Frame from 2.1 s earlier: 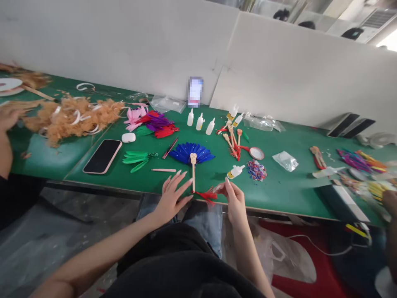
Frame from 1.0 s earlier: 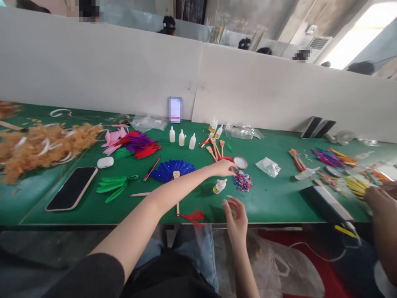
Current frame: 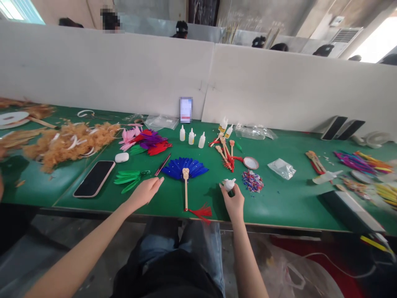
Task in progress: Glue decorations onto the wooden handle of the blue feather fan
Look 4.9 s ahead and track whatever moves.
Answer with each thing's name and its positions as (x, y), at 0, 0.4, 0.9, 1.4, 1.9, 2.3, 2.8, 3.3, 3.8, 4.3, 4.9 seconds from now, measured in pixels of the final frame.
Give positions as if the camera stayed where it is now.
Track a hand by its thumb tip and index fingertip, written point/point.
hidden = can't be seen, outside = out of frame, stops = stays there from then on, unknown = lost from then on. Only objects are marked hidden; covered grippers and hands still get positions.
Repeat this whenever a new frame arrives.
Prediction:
pink tweezers: (170, 187) (187, 186) (185, 196) (270, 160) (260, 156) (257, 157) (257, 157) (262, 156) (265, 150) (184, 178) hidden
left hand: (164, 180)/(157, 190) (188, 172)/(187, 182) (190, 185)/(194, 180) (172, 201)/(171, 197) (171, 199)/(171, 195) (171, 197)/(171, 193) (171, 197)/(171, 193) (171, 197)/(171, 193) (171, 199)/(171, 194) (157, 191)/(160, 188) (149, 188)/(153, 185)
right hand: (221, 185)/(224, 183) (241, 200)/(241, 198) (182, 205)/(185, 209) (264, 158)/(264, 162) (252, 155)/(254, 159) (251, 158)/(252, 161) (252, 158)/(252, 161) (255, 155)/(256, 159) (259, 146)/(260, 150) (180, 181)/(178, 184) (166, 182)/(167, 185)

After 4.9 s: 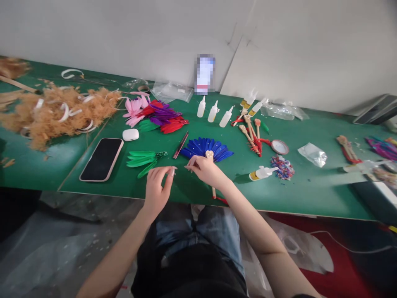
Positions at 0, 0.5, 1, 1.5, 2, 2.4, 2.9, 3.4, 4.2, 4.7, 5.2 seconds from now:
pink tweezers: hidden hidden (165, 155) (152, 163) (155, 160) (166, 157) (170, 157) (172, 157) (171, 159) (191, 165) (190, 166)
left hand: (171, 174)/(175, 170) (190, 160)/(190, 159) (167, 149)/(169, 150) (150, 155)/(154, 157) (164, 159)/(159, 160) (173, 155)/(170, 149) (178, 158)/(177, 154) (178, 158)/(177, 154) (178, 155)/(174, 153) (200, 163)/(196, 163) (199, 164)/(194, 164)
right hand: (188, 166)/(190, 169) (188, 168)/(188, 169) (215, 172)/(212, 171) (224, 187)/(218, 177) (220, 188)/(219, 175) (220, 187)/(220, 176) (220, 187)/(220, 176) (221, 188)/(220, 176) (225, 187)/(225, 176) (204, 176)/(202, 176) (205, 175)/(200, 178)

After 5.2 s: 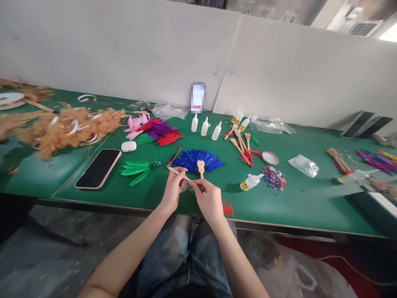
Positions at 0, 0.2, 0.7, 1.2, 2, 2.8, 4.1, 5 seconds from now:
pink tweezers: (180, 174) (184, 167) (189, 145) (191, 148) (192, 150) stops
left hand: (188, 171)/(184, 172) (191, 162)/(188, 164) (198, 141)/(199, 142) (196, 144)/(200, 147) (196, 146)/(200, 148) (194, 144)/(196, 143) (195, 147)/(197, 146) (196, 150)/(199, 147)
right hand: (194, 182)/(190, 185) (197, 175)/(193, 178) (201, 151)/(199, 153) (205, 152)/(205, 154) (206, 152)/(205, 153) (205, 156)/(203, 156) (207, 157)/(202, 157) (205, 158)/(203, 159)

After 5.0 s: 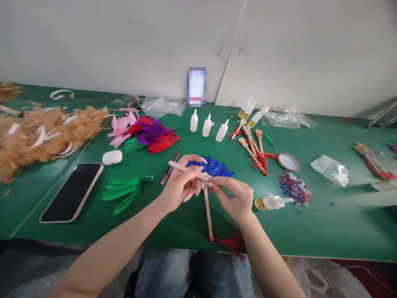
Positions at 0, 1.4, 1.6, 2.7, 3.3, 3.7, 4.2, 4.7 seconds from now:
pink tweezers: (189, 171) (181, 162) (180, 161) (182, 144) (197, 152) (191, 147) (194, 148) (212, 162)
glue bottle with yellow label: (271, 202) (271, 202) (274, 201) (287, 157) hidden hidden hidden (307, 133)
left hand: (198, 169)/(201, 163) (191, 160)/(192, 154) (191, 161)/(192, 154) (189, 140)/(192, 137) (205, 146)/(208, 145) (195, 141)/(200, 137) (198, 144)/(203, 138) (214, 159)/(214, 159)
right hand: (212, 182)/(208, 185) (286, 203)/(341, 203) (254, 197)/(283, 182) (234, 169)/(253, 129) unknown

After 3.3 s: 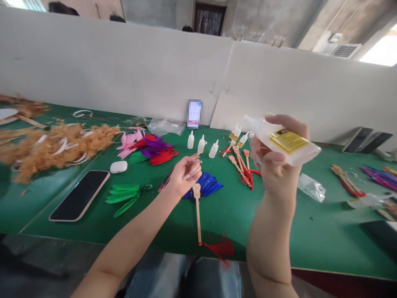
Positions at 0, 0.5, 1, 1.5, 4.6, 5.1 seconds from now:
pink tweezers: (191, 162) (187, 159) (189, 160) (202, 171) (226, 186) (225, 187)
glue bottle with yellow label: (285, 142) (285, 140) (260, 147) (236, 146) hidden hidden
left hand: (197, 158)/(199, 157) (190, 155)/(194, 152) (192, 157)/(195, 153) (204, 169)/(203, 168) (227, 185)/(222, 187) (226, 185)/(223, 187)
right hand: (281, 157)/(270, 120) (301, 162)/(268, 122) (275, 165)/(242, 141) (253, 131)/(236, 128) unknown

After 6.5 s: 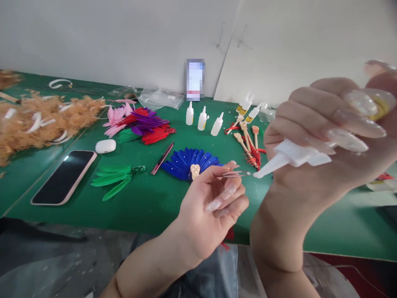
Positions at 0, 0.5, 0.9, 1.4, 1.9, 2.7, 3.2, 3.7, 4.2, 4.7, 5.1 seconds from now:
pink tweezers: (230, 174) (201, 156) (170, 147) (199, 152) hidden hidden hidden hidden hidden (175, 127) (137, 222)
glue bottle with yellow label: (307, 147) (341, 128) (371, 126) (269, 192) (257, 185) (262, 191) stops
tiny rhinestone: (249, 173) (218, 154) (211, 159) hidden hidden hidden hidden hidden hidden hidden hidden
left hand: (231, 171)/(227, 174) (201, 152)/(201, 151) (186, 142)/(184, 134) (210, 156)/(212, 148) (223, 160)/(227, 157) (222, 162)/(226, 156) (221, 162)/(225, 155) (220, 161)/(225, 155) (220, 161)/(226, 154) (196, 127)/(194, 115) (154, 214)/(156, 199)
right hand: (386, 72)/(357, 116) outside outside (261, 196)/(264, 187) (246, 189)/(254, 179) (242, 203)/(238, 192) (218, 184)/(214, 172) (218, 184)/(215, 172) (218, 185)/(215, 173) (253, 220)/(249, 202) (253, 205)/(277, 188)

